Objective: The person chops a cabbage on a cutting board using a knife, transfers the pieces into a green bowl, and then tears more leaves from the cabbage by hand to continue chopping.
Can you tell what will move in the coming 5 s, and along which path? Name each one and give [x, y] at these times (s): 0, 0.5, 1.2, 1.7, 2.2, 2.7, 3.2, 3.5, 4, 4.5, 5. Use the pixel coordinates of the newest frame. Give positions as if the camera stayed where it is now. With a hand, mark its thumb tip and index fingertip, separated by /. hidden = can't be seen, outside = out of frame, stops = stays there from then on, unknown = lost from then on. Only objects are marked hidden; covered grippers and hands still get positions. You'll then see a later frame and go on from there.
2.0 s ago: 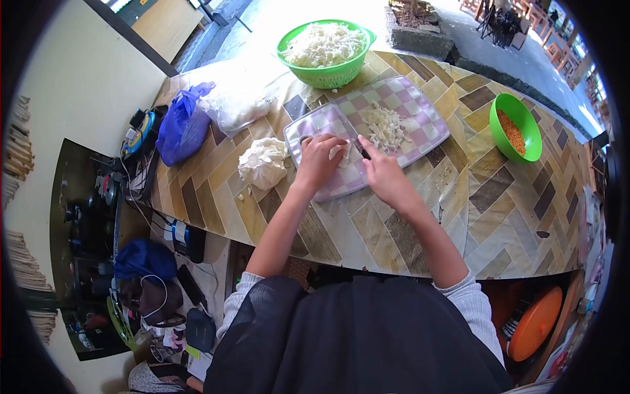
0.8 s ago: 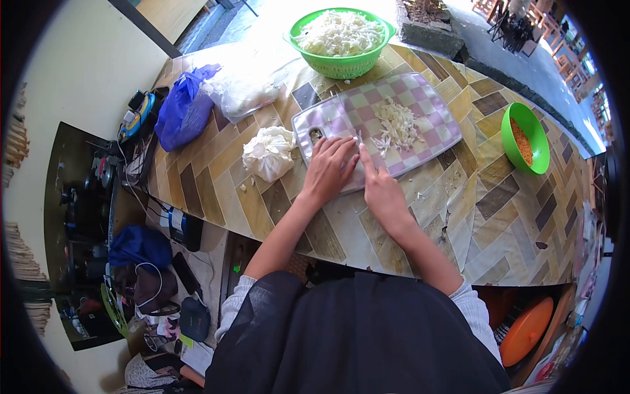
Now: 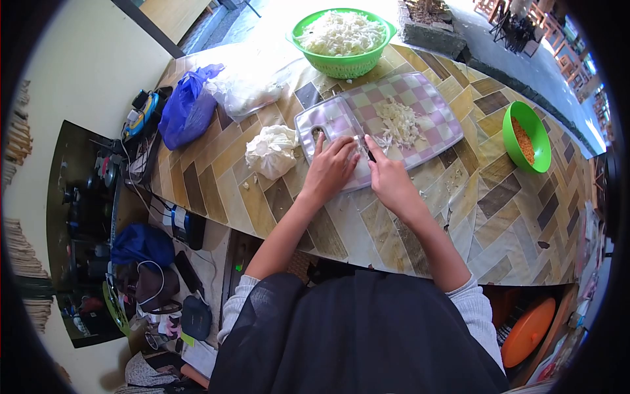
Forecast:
kitchen knife with wooden handle: [361, 141] [362, 149] [361, 144] [352, 144] [386, 151] [372, 154] [365, 145] [366, 145] [363, 143] [361, 145] [358, 144]
left hand: [357, 157]/[356, 144] [356, 157]/[356, 145] [354, 159]/[353, 147] [349, 157]/[349, 148] [351, 147]/[346, 142] [356, 143]/[350, 140] [356, 160]/[358, 148] stops
right hand: [371, 164]/[369, 136] [370, 173]/[369, 144] [370, 166]/[367, 135] [365, 175]/[357, 141] [392, 169]/[390, 140] [379, 174]/[377, 146] [373, 177]/[370, 149] [375, 168]/[372, 139] [371, 166]/[370, 135] [367, 167]/[366, 138] [364, 172]/[363, 146]

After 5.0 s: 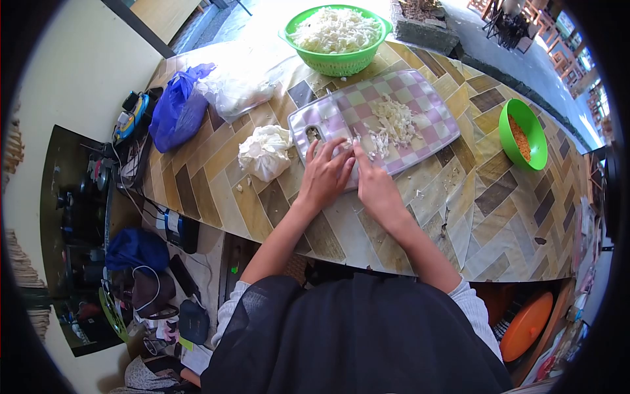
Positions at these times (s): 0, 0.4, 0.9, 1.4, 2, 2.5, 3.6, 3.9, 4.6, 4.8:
kitchen knife with wooden handle: [354, 144] [357, 154] [357, 144] [351, 150] [354, 154] [352, 145] [371, 158] [405, 147] [412, 139] [426, 118]
left hand: [351, 161]/[351, 151] [352, 163]/[351, 152] [347, 164]/[348, 151] [346, 165]/[348, 149] [346, 165]/[347, 152] [345, 164]/[346, 153] [354, 158]/[352, 150] [383, 139]/[381, 127] [358, 126]/[352, 107] [367, 132]/[363, 115]
right hand: [361, 173]/[359, 146] [364, 177]/[363, 147] [363, 163]/[361, 133] [361, 182]/[357, 151] [362, 174]/[359, 147] [361, 166]/[357, 139] [387, 190]/[375, 157] [414, 167]/[411, 137] [432, 155]/[428, 144] [445, 135]/[441, 128]

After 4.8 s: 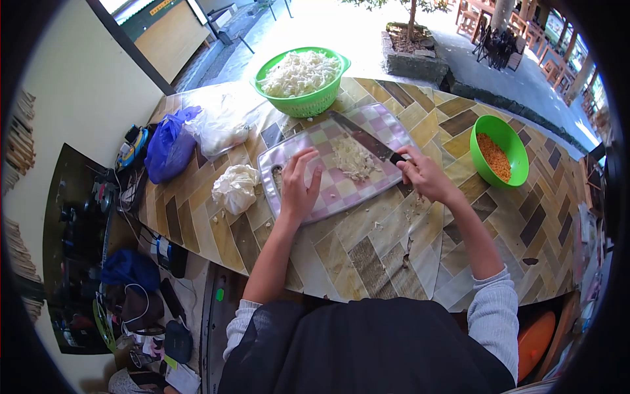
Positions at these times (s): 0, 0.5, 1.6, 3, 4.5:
kitchen knife with wooden handle: [380, 150] [385, 150] [378, 175] [321, 68] [384, 137]
left hand: [319, 168]/[315, 152] [363, 163]/[332, 143] [357, 160]/[338, 136] [289, 77]/[290, 63] [353, 130]/[355, 120]
right hand: [400, 164]/[397, 158] [402, 161]/[404, 156] [389, 183]/[393, 183] [338, 78]/[342, 73] [402, 151]/[404, 147]

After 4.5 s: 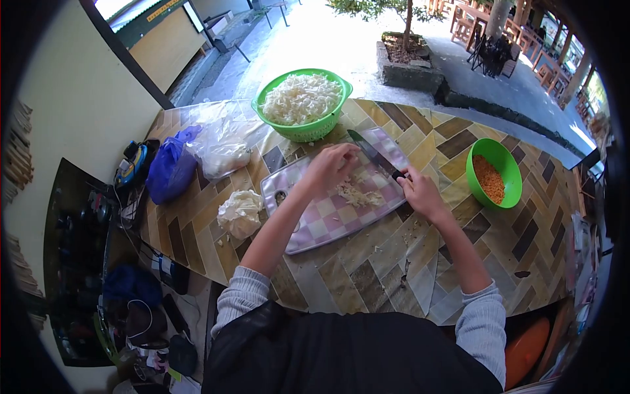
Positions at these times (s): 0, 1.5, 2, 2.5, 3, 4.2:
kitchen knife with wooden handle: [384, 164] [378, 206] [377, 204] [341, 180] [316, 82] [323, 81]
pile of shredded cabbage: [358, 194] [358, 194] [359, 189] [324, 168] [351, 200] [351, 200]
left hand: [355, 159]/[356, 149] [353, 196]/[349, 177] [357, 188]/[354, 172] [315, 169]/[307, 154] [294, 82]/[285, 68] [308, 100]/[301, 83]
right hand: [401, 179]/[403, 174] [391, 230]/[393, 208] [389, 227]/[390, 209] [365, 205]/[359, 188] [339, 106]/[335, 86] [344, 107]/[343, 88]

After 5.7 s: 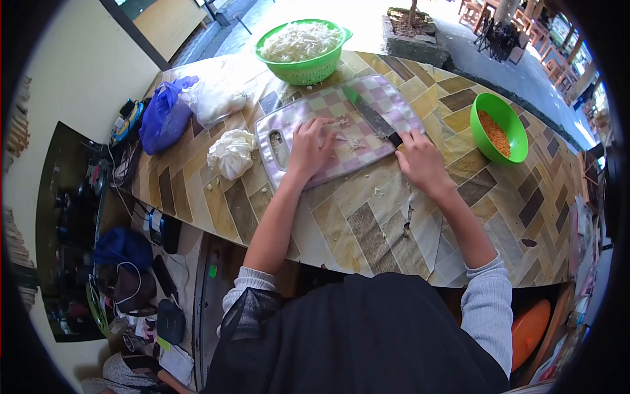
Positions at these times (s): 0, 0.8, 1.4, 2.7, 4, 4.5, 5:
kitchen knife with wooden handle: [384, 129] [386, 103] [386, 103] [386, 103] [388, 145] [378, 165] [373, 172]
pile of shredded cabbage: [349, 138] [333, 129] [353, 132] [353, 132] [353, 136] [346, 141] [348, 141]
left hand: [333, 133]/[332, 122] [327, 130]/[329, 122] [334, 119]/[331, 112] [339, 128]/[337, 118] [345, 141]/[337, 131] [352, 149]/[343, 136] [344, 136]/[337, 120]
right hand: [401, 153]/[402, 137] [343, 132]/[338, 126] [362, 124]/[360, 119] [411, 113]/[410, 106] [383, 155]/[383, 139] [373, 165]/[374, 150] [369, 169]/[370, 155]

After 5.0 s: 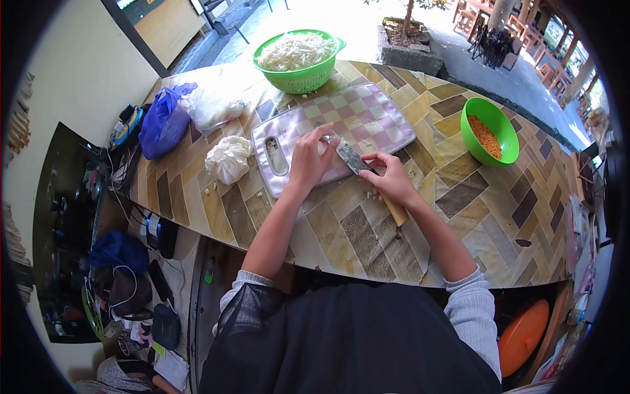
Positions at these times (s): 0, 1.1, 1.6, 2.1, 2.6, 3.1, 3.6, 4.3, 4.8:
kitchen knife with wooden handle: [361, 168] [360, 159] [359, 159] [356, 161] [357, 156] [363, 112] [307, 36] [312, 39] [305, 38]
pile of shredded cabbage: [341, 146] [344, 136] [343, 137] [338, 137] [337, 133] [340, 93] hidden hidden hidden
left hand: [337, 142]/[331, 126] [329, 145]/[324, 140] [325, 143]/[320, 137] [328, 141]/[327, 137] [318, 134]/[316, 125] [309, 118]/[305, 101] [278, 67]/[272, 50] [281, 62]/[272, 54] [281, 54]/[279, 40]
right hand: [362, 173]/[362, 160] [362, 166]/[365, 152] [359, 167]/[362, 152] [356, 170]/[359, 155] [359, 166]/[359, 152] [374, 130]/[371, 114] [329, 52]/[316, 38] [328, 51]/[323, 38] [325, 52]/[316, 38]

